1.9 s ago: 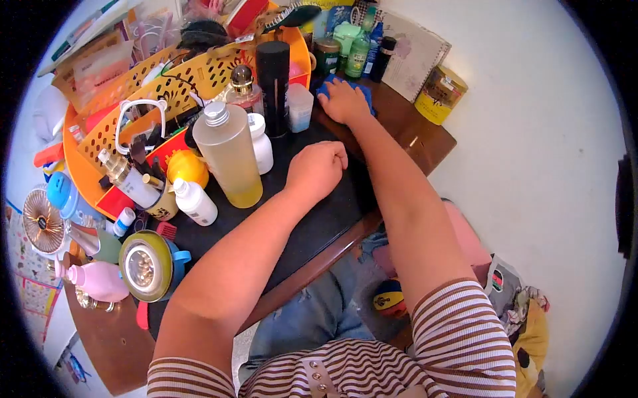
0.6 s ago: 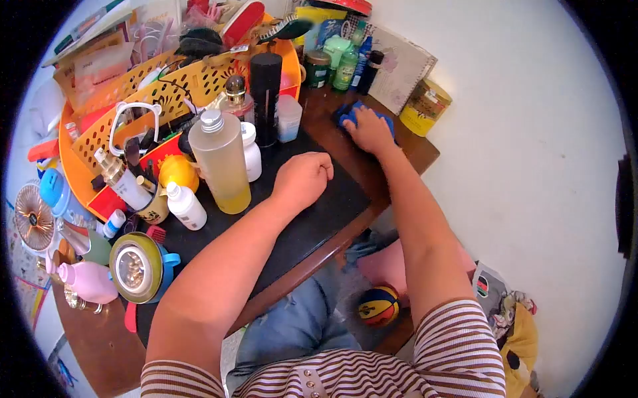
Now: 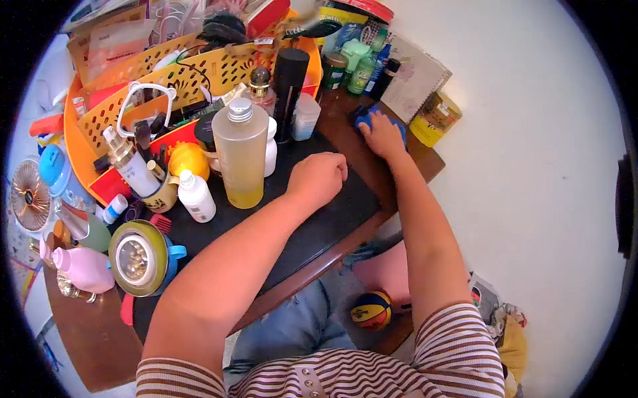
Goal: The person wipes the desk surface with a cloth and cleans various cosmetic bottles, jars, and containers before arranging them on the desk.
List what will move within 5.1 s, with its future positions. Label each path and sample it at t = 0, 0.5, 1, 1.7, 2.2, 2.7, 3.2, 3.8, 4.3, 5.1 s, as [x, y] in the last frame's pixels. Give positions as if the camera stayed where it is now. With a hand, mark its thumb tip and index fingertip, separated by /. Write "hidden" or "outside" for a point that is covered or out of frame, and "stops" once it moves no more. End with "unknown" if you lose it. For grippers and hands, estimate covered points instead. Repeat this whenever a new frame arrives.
blue cleaning cloth: [381, 123] [373, 171] [372, 148] [370, 126] [381, 179] [387, 127] [381, 116] [366, 189] [349, 132] [373, 182]
left hand: [335, 171]/[339, 176] [335, 171]/[338, 178] [334, 172]/[338, 176] [334, 171]/[339, 175] [334, 171]/[338, 179] [334, 172]/[339, 179] [336, 172]/[340, 178] [334, 159]/[336, 165] [332, 160]/[336, 162] [328, 158]/[333, 161]
right hand: [361, 124]/[372, 112] [352, 184]/[361, 157] unknown

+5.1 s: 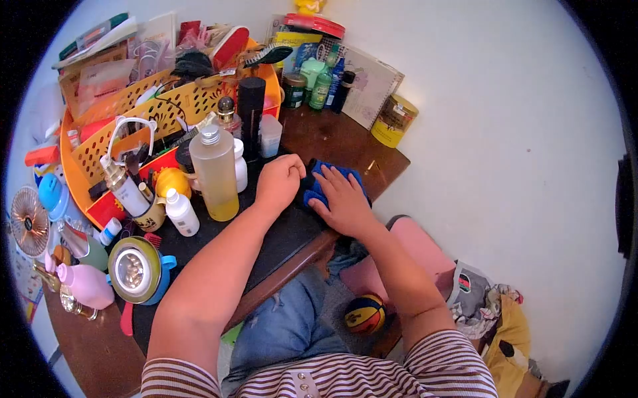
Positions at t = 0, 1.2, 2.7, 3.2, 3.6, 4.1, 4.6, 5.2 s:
blue cleaning cloth: [336, 185] [359, 190] [363, 191] [363, 188] [390, 164] [366, 176] [342, 150] [338, 128]
left hand: [293, 169]/[297, 171] [294, 173]/[301, 179] [296, 177]/[303, 184] stops
right hand: [312, 201]/[318, 172] [341, 199]/[354, 182] [348, 203]/[363, 187] [352, 199]/[365, 185] [386, 158]/[395, 151] [350, 182]/[360, 169] [317, 152]/[326, 139] [315, 124]/[325, 116]

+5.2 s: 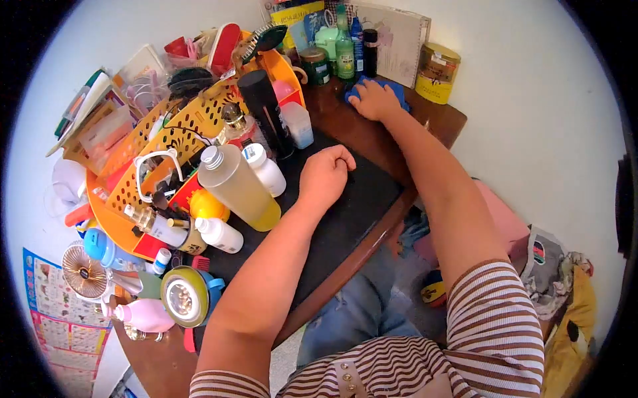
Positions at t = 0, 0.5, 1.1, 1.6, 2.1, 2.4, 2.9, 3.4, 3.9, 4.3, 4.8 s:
blue cleaning cloth: [377, 95] [381, 143] [339, 95] [348, 104] [371, 196] [332, 201] [330, 215] [339, 202] [352, 212] stops
small translucent plastic container: [298, 124] [298, 124] [298, 124] [298, 124] [298, 124] [298, 124] [298, 124] [298, 124] [297, 120] [346, 100] [377, 78]
left hand: [340, 164]/[349, 166] [343, 165]/[349, 166] [341, 163]/[349, 165] [337, 161]/[346, 164] [374, 173]/[379, 174] [388, 192]/[391, 191] [386, 255]/[392, 231] [352, 222]/[329, 184] [340, 177]/[334, 164] [343, 172]/[339, 157] [344, 173]/[341, 157]
right hand: [350, 97]/[359, 84] [358, 161]/[352, 138] [313, 105]/[309, 96] [320, 116]/[320, 103] [328, 213]/[318, 190] [324, 229]/[308, 205] [311, 243]/[297, 219] [322, 211]/[309, 185] [292, 133]/[301, 103] [344, 107]/[360, 88] [373, 83]/[389, 61]

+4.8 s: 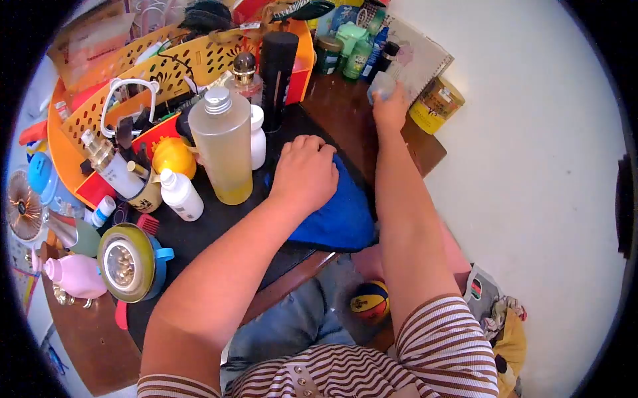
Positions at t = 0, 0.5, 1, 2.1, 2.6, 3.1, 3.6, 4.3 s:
tall black spray can: [276, 80] [276, 80] [276, 80] [391, 67] [412, 82] stops
right hand: [376, 92]/[400, 79] [391, 87]/[410, 79] [372, 96]/[382, 83] [375, 83]/[396, 80] [398, 97]/[413, 103] [392, 95]/[398, 97] [386, 90]/[391, 93] [265, 115]/[261, 79]

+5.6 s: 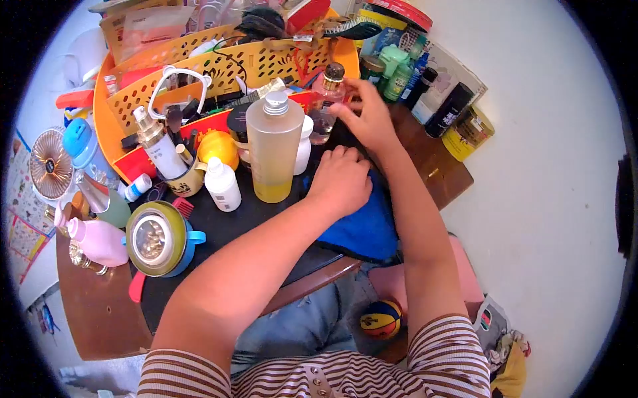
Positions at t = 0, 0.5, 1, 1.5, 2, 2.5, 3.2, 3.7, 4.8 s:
large frosted bottle of yellow liquid: [274, 147] [288, 144] [411, 100] [388, 92] [403, 91] [418, 89] stops
left hand: [363, 180]/[361, 168] [373, 181]/[374, 161] [366, 179]/[367, 168] stops
right hand: [333, 111]/[342, 85] [279, 167]/[299, 83] [403, 87]/[441, 80] [369, 122]/[390, 110] [378, 108]/[401, 114] [399, 112]/[405, 106] stops

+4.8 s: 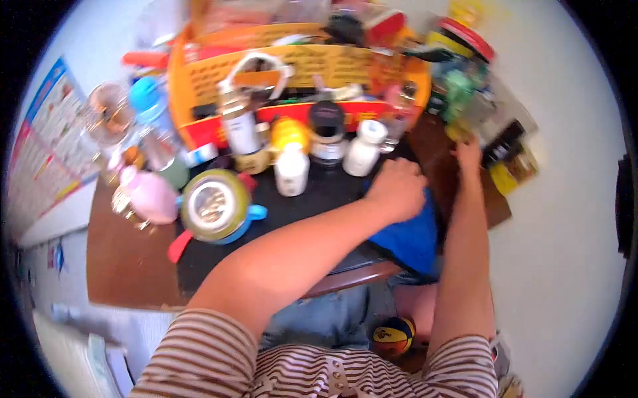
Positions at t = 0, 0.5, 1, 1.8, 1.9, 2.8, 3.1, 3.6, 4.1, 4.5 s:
tall black spray can: [502, 144] [502, 144] [502, 144] [502, 144] [502, 144] [494, 134] stops
slim black bottle with silver band: hidden [495, 106] [491, 107] [478, 112] [452, 123] [445, 115] [445, 115] [430, 120] [415, 117] [415, 117]
right hand: [457, 135]/[465, 129] [497, 104]/[502, 94] [491, 115]/[486, 98] [485, 96]/[485, 83] [453, 110]/[455, 96] [476, 148]/[487, 153] [478, 145]/[492, 153] [409, 136]/[425, 126] [420, 131]/[432, 124] [433, 118]/[431, 117]

